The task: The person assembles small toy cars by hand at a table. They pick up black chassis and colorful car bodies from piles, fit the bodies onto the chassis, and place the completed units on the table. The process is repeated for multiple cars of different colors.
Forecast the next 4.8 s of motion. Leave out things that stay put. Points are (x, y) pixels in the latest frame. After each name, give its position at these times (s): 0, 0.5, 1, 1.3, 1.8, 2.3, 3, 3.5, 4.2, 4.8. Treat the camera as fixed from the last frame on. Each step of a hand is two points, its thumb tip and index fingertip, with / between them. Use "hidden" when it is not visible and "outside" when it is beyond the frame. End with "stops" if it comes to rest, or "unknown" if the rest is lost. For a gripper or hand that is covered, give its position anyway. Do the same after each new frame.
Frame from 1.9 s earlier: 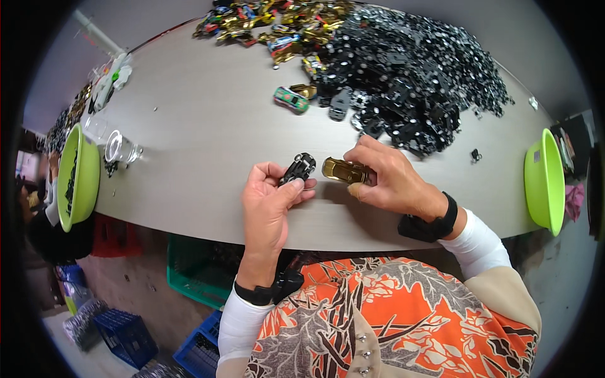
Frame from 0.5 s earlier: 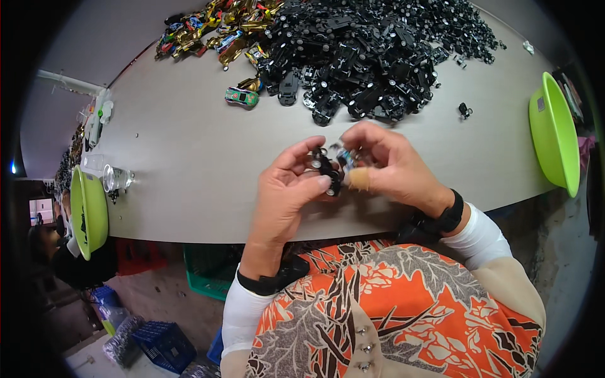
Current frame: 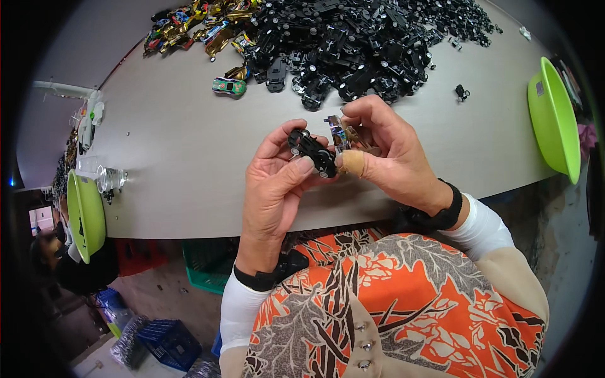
black toy car chassis: (312, 152) (322, 155) (324, 158) (330, 169) (329, 183) (317, 164) (324, 196) (278, 241) hidden hidden
multicolored car body with gold interior: (340, 140) (333, 150) (332, 159) (336, 169) (327, 177) (316, 153) (318, 197) (273, 239) hidden hidden
green car body: (229, 86) (229, 86) (229, 86) (229, 86) (229, 86) (229, 86) (229, 86) (229, 86) (231, 92) (263, 145)
blue car body with gold interior: (237, 74) (237, 74) (237, 74) (237, 74) (237, 74) (237, 74) (237, 74) (237, 74) (231, 75) (236, 113)
left hand: (309, 158)/(301, 121) (325, 168)/(315, 129) (327, 171)/(327, 140) (328, 180)/(327, 145) (337, 190)/(334, 177) (319, 166)/(302, 144) (336, 203)/(339, 192) (286, 247)/(284, 227) (223, 102)/(229, 85) (265, 147)/(267, 130)
right hand: (340, 160)/(341, 120) (343, 171)/(339, 136) (339, 172)/(328, 148) (342, 178)/(333, 152) (350, 179)/(343, 165) (344, 166)/(343, 155) (341, 189)/(341, 177) (313, 193)/(310, 182) (358, 135)/(354, 129) (339, 129)/(318, 123)

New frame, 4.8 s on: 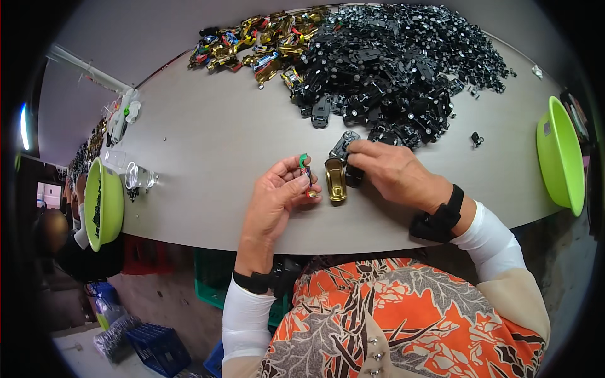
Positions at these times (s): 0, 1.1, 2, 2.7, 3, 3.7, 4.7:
green car body: (306, 174) (399, 175) (377, 179) (370, 181) (363, 189) (365, 194) (360, 206)
black toy car chassis: (354, 174) (358, 162) (350, 188) (356, 188) (358, 189) (363, 198) (362, 211)
left hand: (307, 176)/(309, 161) (351, 181)/(342, 163) (343, 197)/(343, 160) (349, 198)/(349, 162) (359, 207)/(357, 168) (365, 209)/(362, 172) (366, 212)/(368, 199)
right hand: (371, 168)/(354, 161) (399, 188)/(397, 172) (379, 193)/(376, 156) (375, 200)/(373, 170) (370, 206)/(364, 177) (374, 209)/(367, 186) (382, 205)/(379, 195)

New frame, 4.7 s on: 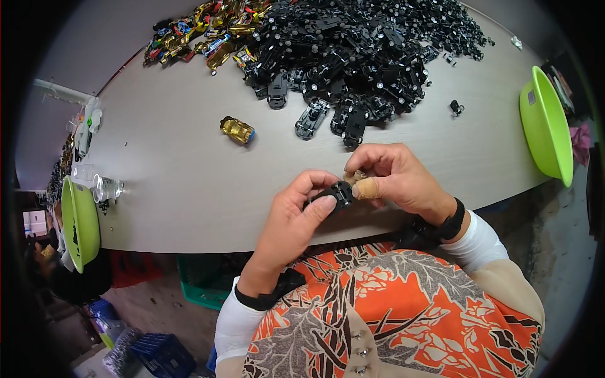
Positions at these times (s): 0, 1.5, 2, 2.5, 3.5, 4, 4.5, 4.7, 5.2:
green car body: (328, 192) (314, 186) (319, 213) (230, 272) hidden hidden hidden hidden hidden
blue car body with gold interior: (238, 130) (238, 130) (238, 130) (238, 130) (249, 146) (312, 171) (319, 176) (325, 179) (333, 177)
black toy car chassis: (330, 198) (317, 201) (324, 216) (234, 274) hidden hidden hidden hidden hidden
black toy car chassis: (312, 118) (312, 118) (312, 118) (307, 128) (237, 198) (295, 178) (303, 186) (308, 186) (319, 183)
left hand: (336, 198)/(338, 182) (328, 198)/(326, 180) (332, 222)/(329, 210) (234, 278)/(230, 266) (236, 205)/(232, 174) (300, 183)/(295, 154) (316, 170)/(316, 157) (324, 169)/(324, 151) (329, 187)/(324, 148)
right hand: (354, 188)/(350, 176) (354, 187)/(352, 177) (338, 207)/(332, 198) (326, 136)/(308, 130) (258, 150)/(244, 133) (323, 188)/(315, 163) (333, 191)/(330, 176) (335, 193)/(332, 180) (341, 193)/(338, 174)

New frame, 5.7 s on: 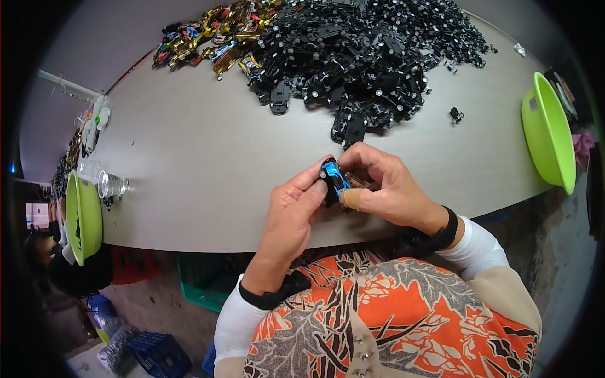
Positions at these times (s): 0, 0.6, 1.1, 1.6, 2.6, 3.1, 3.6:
blue car body with gold interior: (336, 179) (351, 175) (350, 176) (339, 181) (336, 178) (328, 194) (316, 167)
black toy car chassis: (328, 184) (318, 183) (327, 187) (334, 187) (331, 194) (333, 198) (316, 179)
left hand: (326, 183)/(330, 157) (319, 191)/(311, 156) (330, 197)/(320, 160) (337, 199)/(333, 164) (339, 200)/(342, 178) (346, 203)/(343, 196) (318, 179)/(315, 162)
right hand: (344, 199)/(340, 175) (355, 194)/(350, 158) (357, 194)/(356, 164) (353, 200)/(346, 170) (357, 190)/(347, 170) (353, 188)/(351, 182) (356, 183)/(357, 172)

